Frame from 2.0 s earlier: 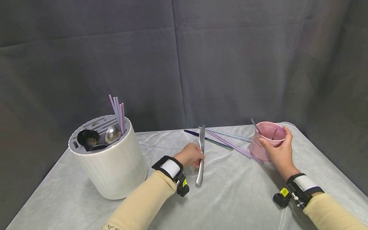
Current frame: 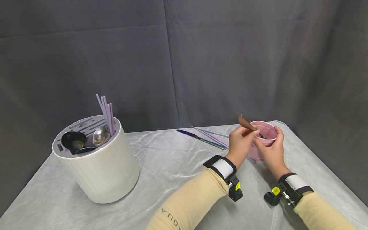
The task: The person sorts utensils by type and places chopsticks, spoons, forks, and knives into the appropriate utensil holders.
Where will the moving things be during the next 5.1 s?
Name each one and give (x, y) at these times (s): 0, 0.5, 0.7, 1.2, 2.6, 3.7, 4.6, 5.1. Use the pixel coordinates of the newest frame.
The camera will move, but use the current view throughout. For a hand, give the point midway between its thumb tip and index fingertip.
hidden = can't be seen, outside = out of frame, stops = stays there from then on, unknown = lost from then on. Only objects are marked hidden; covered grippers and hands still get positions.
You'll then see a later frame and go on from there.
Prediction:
silver table knife: (253, 128) (259, 132) stops
iridescent table knife: (201, 139) (201, 139) (201, 139) (201, 139) (199, 143) (191, 148) (214, 120) (230, 115)
left hand: (254, 129) (259, 134) (258, 133) (230, 136) (205, 142) (195, 145) (218, 125) (233, 119)

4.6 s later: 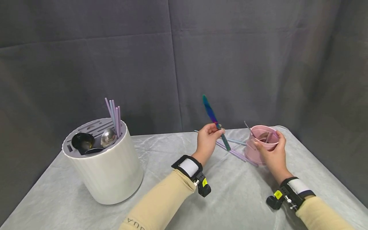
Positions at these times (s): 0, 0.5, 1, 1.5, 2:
iridescent table knife: (217, 123) (232, 119) (242, 122) (251, 130) (259, 134)
left hand: (221, 128) (236, 122) (244, 124) (252, 132) (248, 135)

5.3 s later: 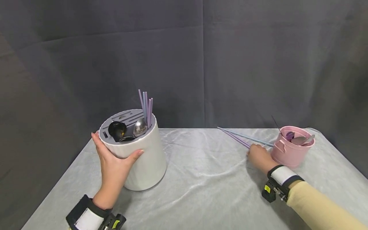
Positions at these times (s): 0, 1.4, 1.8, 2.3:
purple chopstick: (242, 142) (227, 129) (214, 117) (198, 88)
right hand: (249, 151) (223, 136) (206, 122) (184, 99)

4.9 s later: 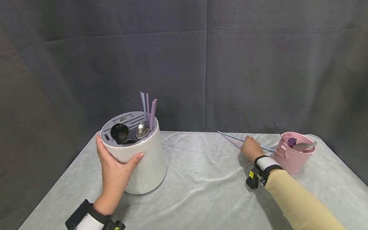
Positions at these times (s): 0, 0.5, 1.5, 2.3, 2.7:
light blue chopstick: (244, 141) (242, 146) (234, 129) (217, 107) (198, 89)
right hand: (244, 141) (244, 145) (233, 133) (207, 118) (187, 105)

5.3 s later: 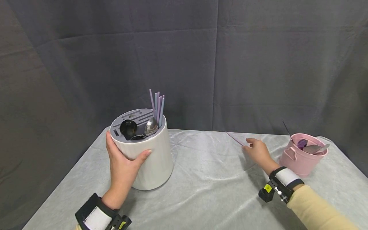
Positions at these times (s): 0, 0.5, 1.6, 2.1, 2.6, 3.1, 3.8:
purple chopstick: (243, 145) (251, 152) (247, 153) (237, 145) (223, 129) (211, 105) (194, 80)
right hand: (242, 141) (251, 155) (250, 153) (241, 148) (222, 137) (204, 122) (178, 99)

